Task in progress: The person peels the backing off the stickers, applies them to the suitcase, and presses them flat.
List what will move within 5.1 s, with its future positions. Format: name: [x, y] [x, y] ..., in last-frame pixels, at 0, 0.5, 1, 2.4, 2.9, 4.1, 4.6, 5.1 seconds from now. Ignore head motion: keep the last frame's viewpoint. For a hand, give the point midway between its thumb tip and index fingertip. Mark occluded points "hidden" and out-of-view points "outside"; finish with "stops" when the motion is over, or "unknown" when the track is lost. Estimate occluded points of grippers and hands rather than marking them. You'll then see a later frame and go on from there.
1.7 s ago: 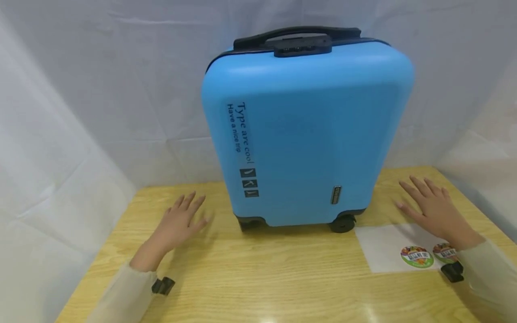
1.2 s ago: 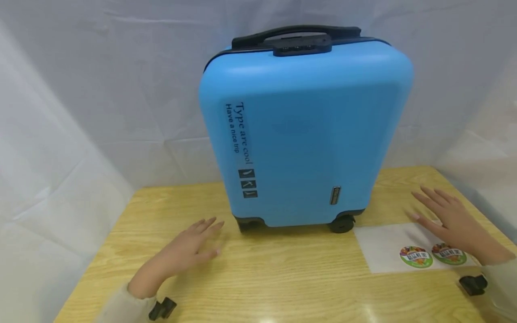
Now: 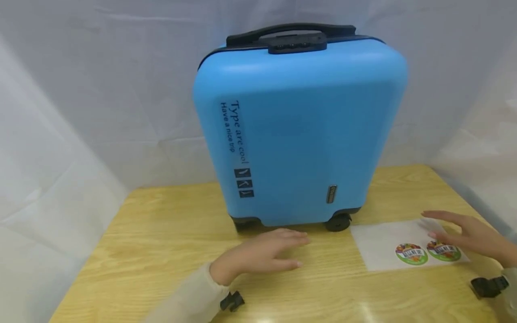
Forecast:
white glossy sticker backing sheet: [407, 244] [407, 244] [407, 244] [407, 247] [398, 258] [328, 274] [301, 275] [287, 275]
round colorful fruit sticker: [443, 251] [443, 251] [443, 251] [444, 255] [434, 265] [366, 285] [337, 284] [322, 281]
left hand: [299, 248] [334, 253] [363, 245] [363, 251] [353, 266] [281, 272] [255, 272] [243, 268]
right hand: [413, 221] [407, 219] [410, 223] [418, 235] [409, 246] [350, 261] [323, 262] [309, 261]

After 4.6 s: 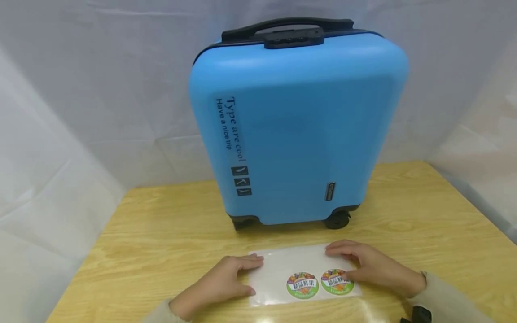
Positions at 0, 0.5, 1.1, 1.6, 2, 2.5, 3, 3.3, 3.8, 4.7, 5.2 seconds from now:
white glossy sticker backing sheet: [301, 274] [286, 273] [284, 272] [285, 271] [285, 271] [285, 271] [285, 271] [286, 270] [288, 270] [280, 257] [279, 254]
round colorful fruit sticker: [337, 282] [322, 280] [319, 279] [319, 279] [319, 279] [319, 279] [319, 279] [322, 277] [324, 275] [314, 272] [310, 271]
left hand: [254, 271] [241, 267] [240, 262] [254, 258] [278, 262] [297, 262] [306, 264] [312, 268] [318, 271] [309, 265] [304, 266]
right hand: [322, 260] [308, 259] [307, 259] [318, 260] [325, 266] [320, 256] [319, 253] [320, 254] [323, 263] [314, 259] [310, 259]

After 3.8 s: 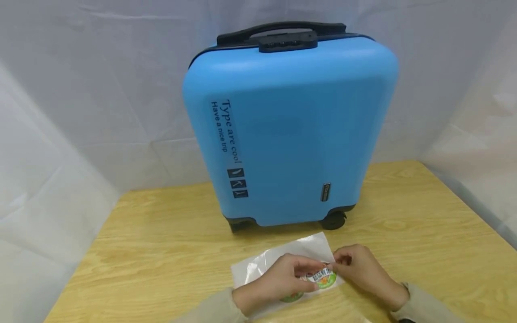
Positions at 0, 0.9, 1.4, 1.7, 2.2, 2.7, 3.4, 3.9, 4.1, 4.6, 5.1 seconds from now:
white glossy sticker backing sheet: [285, 271] [277, 258] [276, 255] [280, 251] [287, 248] [290, 246] [288, 247] [279, 251] [279, 252] [277, 255] [277, 257]
round colorful fruit sticker: [321, 275] [311, 272] [307, 271] [308, 271] [309, 272] [309, 270] [308, 268] [306, 269] [304, 270] [299, 273] [296, 273]
left hand: [314, 271] [306, 266] [301, 267] [303, 267] [305, 270] [305, 270] [299, 271] [298, 271] [294, 270] [287, 270] [281, 268]
right hand: [320, 264] [311, 259] [307, 260] [307, 260] [307, 262] stops

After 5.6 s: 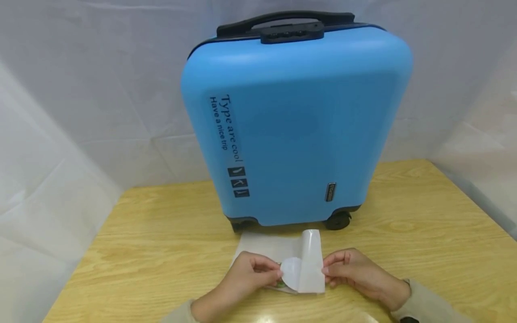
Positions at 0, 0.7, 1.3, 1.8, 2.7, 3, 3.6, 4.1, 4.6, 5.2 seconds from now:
round colorful fruit sticker: [293, 273] [284, 267] [276, 261] [276, 258] [282, 251] [283, 248] [287, 241] [294, 241] stops
left hand: [275, 269] [264, 262] [254, 257] [254, 255] [259, 248] [260, 245] [264, 239] [274, 239] [279, 239] [282, 242]
right hand: [314, 266] [315, 264] [316, 264] [315, 266] [324, 263] [322, 258] [308, 237] [294, 233] [288, 233] [288, 233]

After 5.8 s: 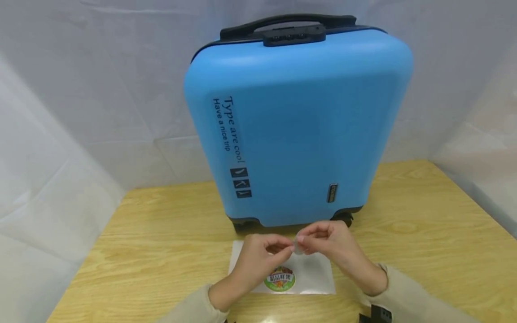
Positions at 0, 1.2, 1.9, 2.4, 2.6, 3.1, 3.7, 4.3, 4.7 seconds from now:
round colorful fruit sticker: [299, 245] [296, 242] [293, 248] [297, 240] [297, 239] [295, 232] [294, 219] [295, 202] [295, 188]
left hand: [287, 243] [290, 248] [277, 242] [269, 238] [271, 239] [272, 235] [272, 224] [270, 208] [270, 192]
right hand: [290, 235] [291, 240] [300, 241] [306, 234] [306, 233] [305, 229] [303, 221] [305, 203] [308, 189]

